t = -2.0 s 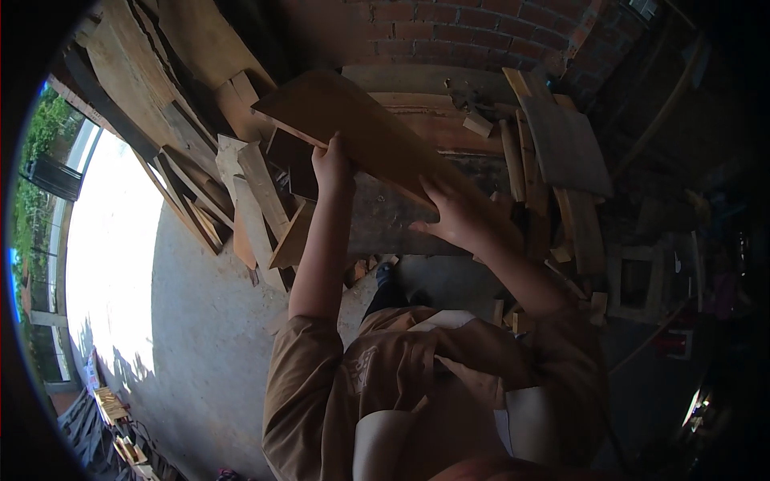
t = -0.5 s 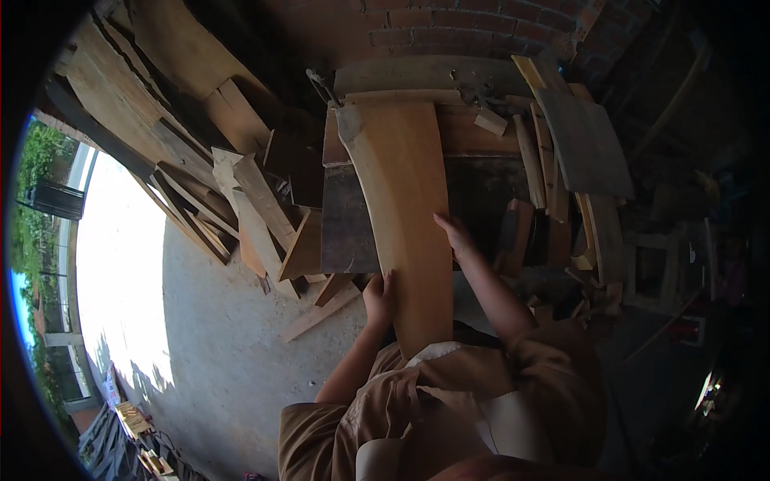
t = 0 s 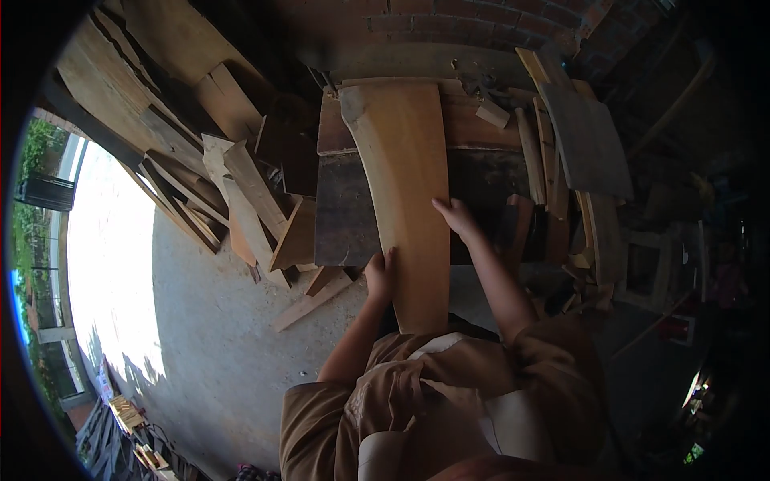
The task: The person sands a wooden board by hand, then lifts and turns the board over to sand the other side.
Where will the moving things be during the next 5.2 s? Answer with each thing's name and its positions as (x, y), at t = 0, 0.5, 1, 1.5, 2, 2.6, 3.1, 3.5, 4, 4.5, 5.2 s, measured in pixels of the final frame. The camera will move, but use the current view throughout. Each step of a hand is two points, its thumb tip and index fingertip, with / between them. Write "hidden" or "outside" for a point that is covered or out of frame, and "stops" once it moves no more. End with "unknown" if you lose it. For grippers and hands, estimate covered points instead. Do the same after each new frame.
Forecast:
wooden sanding block with grey sandpaper: (516, 228) (516, 228) (566, 254) (556, 256) (474, 321) (430, 323) (437, 76) (438, 69) (421, 221) (410, 60) (391, 222)
left hand: (392, 249)/(388, 265) (396, 247)/(368, 224) (403, 255)/(372, 224) (420, 281)/(388, 249) (415, 311)/(381, 279) (458, 302)/(412, 259) (458, 150)/(413, 121) (452, 128)/(410, 100) (449, 282)/(397, 242) (431, 123)/(387, 97) (432, 283)/(377, 254)
right hand: (433, 198)/(432, 198) (503, 201)/(507, 191) (515, 224)/(544, 213) (495, 230)/(527, 211) (444, 264)/(467, 232) (423, 262)/(446, 224) (421, 121)/(436, 91) (416, 97)/(432, 73) (406, 239)/(412, 205) (394, 91)/(404, 69) (384, 246)/(381, 221)

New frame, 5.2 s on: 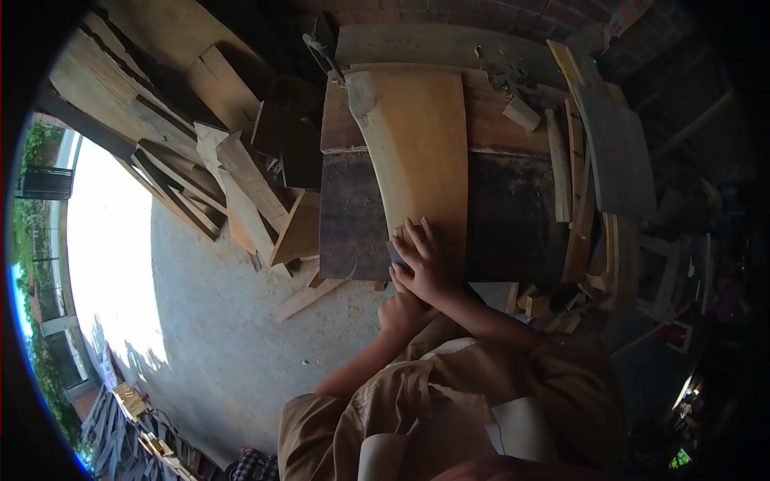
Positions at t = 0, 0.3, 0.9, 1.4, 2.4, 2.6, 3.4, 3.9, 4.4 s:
wooden sanding block with grey sandpaper: (413, 267) (381, 114) (401, 221) (394, 209) (415, 277) (396, 175) (435, 295) (410, 83) (440, 292)
left hand: (446, 305)/(387, 270) (415, 142)/(358, 113) (440, 260)/(377, 232) (435, 251)/(374, 222) (449, 320)/(390, 285) (435, 225)/(373, 190) (458, 338)/(406, 301) (445, 119)/(393, 94) (452, 336)/(408, 304)
right hand: (396, 266)/(394, 238) (365, 106)/(365, 88) (386, 230)/(408, 179) (381, 217)/(383, 175) (400, 285)/(406, 244) (381, 185)/(386, 143) (419, 303)/(436, 267) (397, 85)/(407, 56) (427, 299)/(447, 261)

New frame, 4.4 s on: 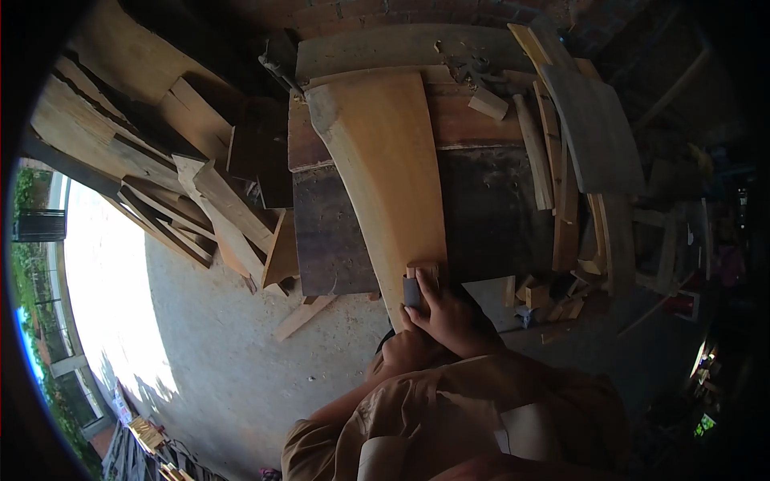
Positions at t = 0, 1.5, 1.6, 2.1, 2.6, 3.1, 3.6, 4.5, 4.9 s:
wooden sanding block with grey sandpaper: (422, 298) (409, 55) (408, 62) (420, 278) (386, 75) (398, 283) (328, 83) (321, 115) (361, 219)
left hand: (441, 340)/(394, 313) (437, 69)/(395, 55) (432, 85)/(387, 70) (450, 326)/(395, 287) (430, 92)/(372, 83) (434, 330)/(373, 292) (358, 101)/(309, 93) (354, 145)/(301, 129) (398, 263)/(338, 233)
right hand: (408, 306)/(421, 266) (392, 46)/(404, 23) (393, 63)/(404, 38) (408, 290)/(422, 245) (377, 81)/(384, 49) (390, 295)/(397, 253) (315, 86)/(323, 55) (308, 120)/(317, 89) (352, 233)/(352, 189)

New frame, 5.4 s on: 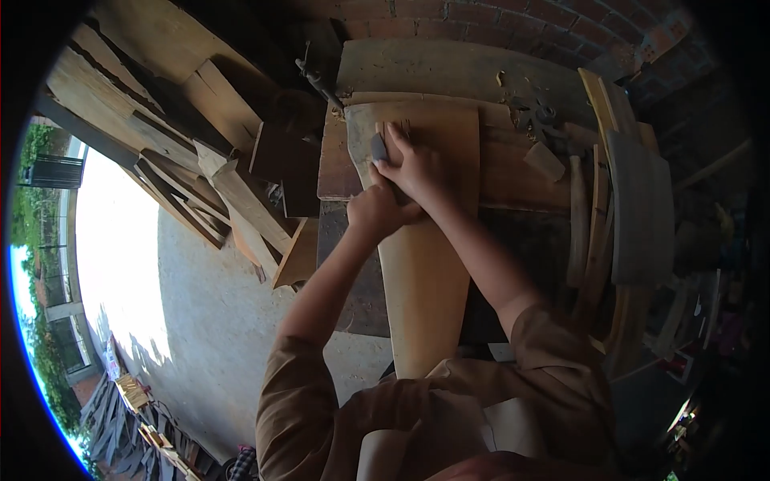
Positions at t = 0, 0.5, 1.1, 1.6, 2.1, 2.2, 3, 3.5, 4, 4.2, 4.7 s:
wooden sanding block with grey sandpaper: (392, 158) (410, 277) (421, 130) (431, 338) (461, 106) (463, 98) (466, 170) (458, 244) (449, 283) (465, 141) (428, 342)
left hand: (426, 213)/(362, 169) (440, 330)/(386, 287) (448, 186)/(398, 141) (445, 376)/(402, 337) (492, 149)/(434, 99) (487, 137)/(436, 86) (490, 229)/(439, 174) (477, 301)/(428, 248) (465, 338)/(422, 284) (491, 195)/(436, 144) (447, 384)/(400, 340)
right hand: (378, 167)/(391, 125) (400, 290)/(409, 245) (401, 124)/(426, 92) (418, 346)/(440, 317) (442, 102)/(468, 73) (439, 89)/(468, 59) (452, 172)/(476, 135) (442, 251)/(467, 210) (435, 289)/(462, 250) (449, 141)/(472, 106) (414, 348)/(437, 314)

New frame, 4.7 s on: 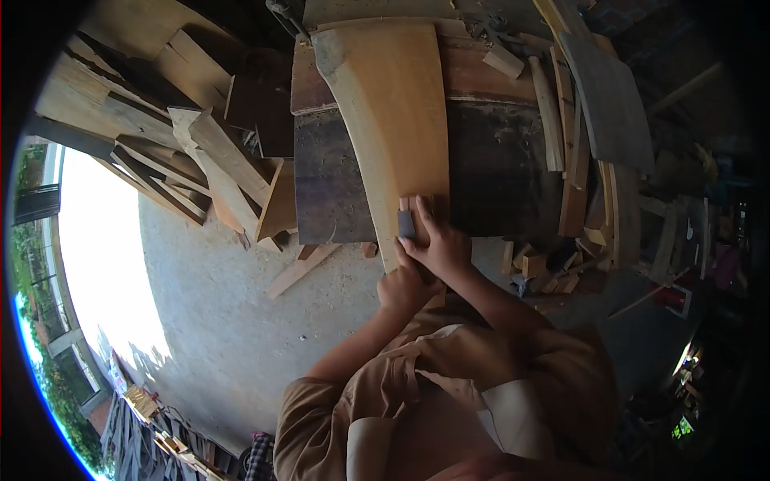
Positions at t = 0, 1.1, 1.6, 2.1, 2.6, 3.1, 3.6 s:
wooden sanding block with grey sandpaper: (417, 233) (414, 272) (327, 44) (398, 226) (334, 20) (421, 209) (384, 41)
left hand: (447, 284)/(389, 240) (434, 315)/(387, 284) (363, 67)/(308, 60) (427, 277)/(367, 236) (365, 40)/(320, 35) (443, 264)/(392, 219) (411, 75)/(360, 57)
right hand: (404, 242)/(421, 195) (397, 284)/(405, 241) (311, 47)/(321, 19) (382, 233)/(388, 193) (317, 20)/outside (406, 217)/(424, 172) (366, 42)/(382, 17)

